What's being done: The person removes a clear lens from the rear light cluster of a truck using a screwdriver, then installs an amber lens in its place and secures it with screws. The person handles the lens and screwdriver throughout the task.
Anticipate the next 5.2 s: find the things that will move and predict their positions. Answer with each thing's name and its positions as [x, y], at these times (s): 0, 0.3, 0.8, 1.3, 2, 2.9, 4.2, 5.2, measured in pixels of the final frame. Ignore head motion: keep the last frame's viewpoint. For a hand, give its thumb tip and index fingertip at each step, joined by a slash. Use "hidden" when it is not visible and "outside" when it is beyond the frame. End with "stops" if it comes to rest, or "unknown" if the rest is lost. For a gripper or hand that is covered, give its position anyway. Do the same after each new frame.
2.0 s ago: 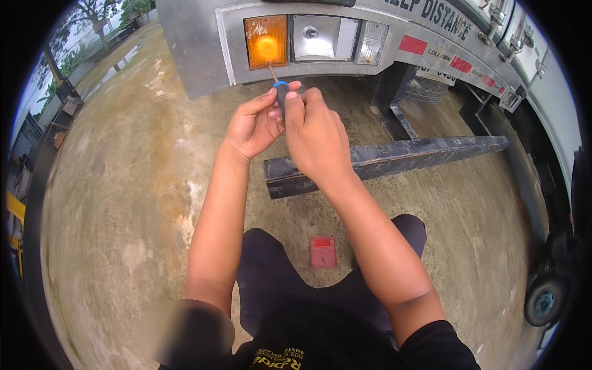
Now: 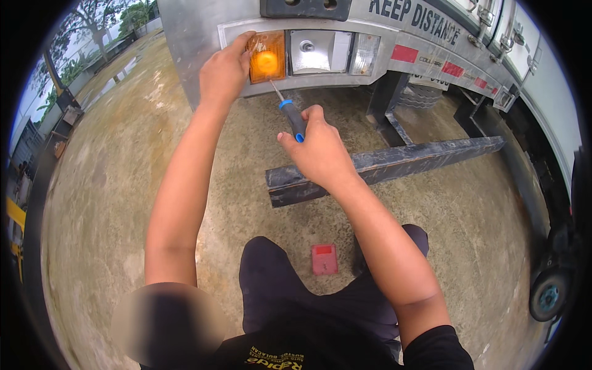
blue and black screwdriver: [289, 109] [290, 112] [293, 130] [293, 127] [295, 101] [294, 65] [299, 54] [309, 81]
small metal screw: hidden hidden [254, 96] [253, 94] [263, 66] [266, 40] [272, 36] hidden
left hand: [247, 53]/[251, 35] [238, 59]/[226, 55] [239, 84]/[253, 80] [249, 84]/[262, 79] [258, 58]/[271, 56] [260, 40]/[277, 38] [261, 39]/[277, 43] [263, 40]/[260, 36]
right hand: [288, 122]/[303, 122] [290, 128]/[305, 129] [306, 156]/[315, 142] [307, 149]/[313, 140] [304, 129]/[318, 116] [304, 90]/[322, 83] [308, 73]/[325, 70] [329, 105]/[329, 82]

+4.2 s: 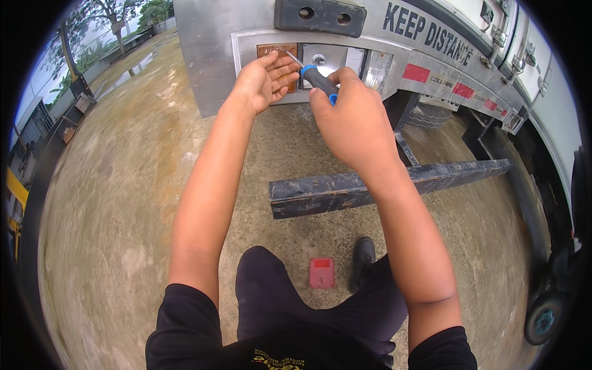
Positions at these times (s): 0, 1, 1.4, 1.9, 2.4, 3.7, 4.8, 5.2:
blue and black screwdriver: [310, 73] [318, 100] [309, 98] [316, 78] [306, 70] [296, 67] stops
small metal screw: [285, 51] hidden hidden [280, 52] [279, 48] [273, 49] stops
left hand: [274, 53]/[290, 58] [275, 54]/[273, 50] [269, 54]/[269, 50] [273, 53]/[273, 49] [276, 53]/[276, 48] [294, 56]/[309, 56] [287, 63]/[303, 63] [285, 60]/[308, 60]
right hand: [317, 93]/[334, 91] [336, 126]/[339, 102] [330, 120]/[322, 96] [331, 102]/[331, 80] [322, 92]/[327, 77] [297, 89]/[313, 75] [297, 83]/[323, 82] [289, 86]/[309, 88]

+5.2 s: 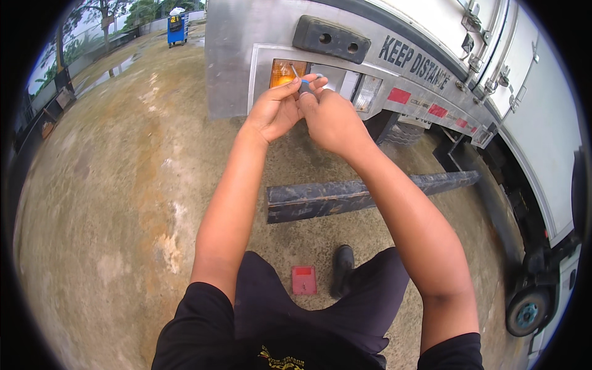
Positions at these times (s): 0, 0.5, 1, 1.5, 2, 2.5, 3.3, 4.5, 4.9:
blue and black screwdriver: [304, 86] [305, 83] [309, 84] [306, 84] [303, 83] [306, 78] [309, 79] [299, 132] [291, 126]
left hand: [298, 75]/[314, 78] [286, 78]/[296, 82] [276, 88]/[266, 89] [276, 88]/[265, 92] [277, 88]/[266, 91] [277, 88]/[267, 91] [277, 88]/[268, 92] [285, 108]/[293, 107] [282, 108]/[290, 104]
right hand: [303, 99]/[315, 103] [314, 101]/[325, 98] [310, 96]/[327, 99] [311, 96]/[322, 93] [300, 90]/[315, 93] [320, 97]/[325, 87] [314, 93]/[321, 90] [302, 148]/[312, 141] [298, 155]/[304, 138]

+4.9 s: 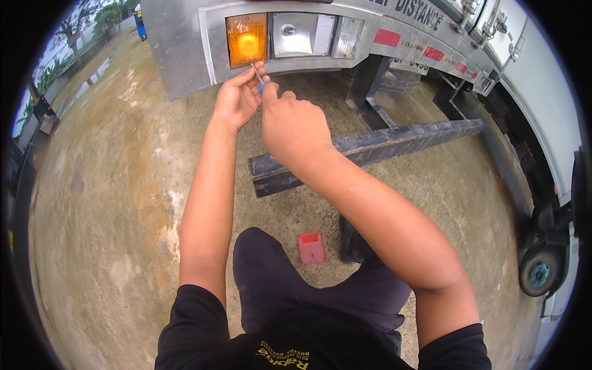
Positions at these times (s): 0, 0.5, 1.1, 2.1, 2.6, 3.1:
left hand: [251, 69]/[261, 63] [250, 67]/[261, 63] [253, 80]/[272, 76] [282, 143]/[269, 150] [283, 144]/[271, 155] [282, 144]/[272, 155]
right hand: [274, 117]/[278, 97] [267, 85]/[272, 96] [258, 97]/[275, 110] [259, 106]/[281, 94] [263, 98]/[280, 93] [263, 98]/[278, 89]

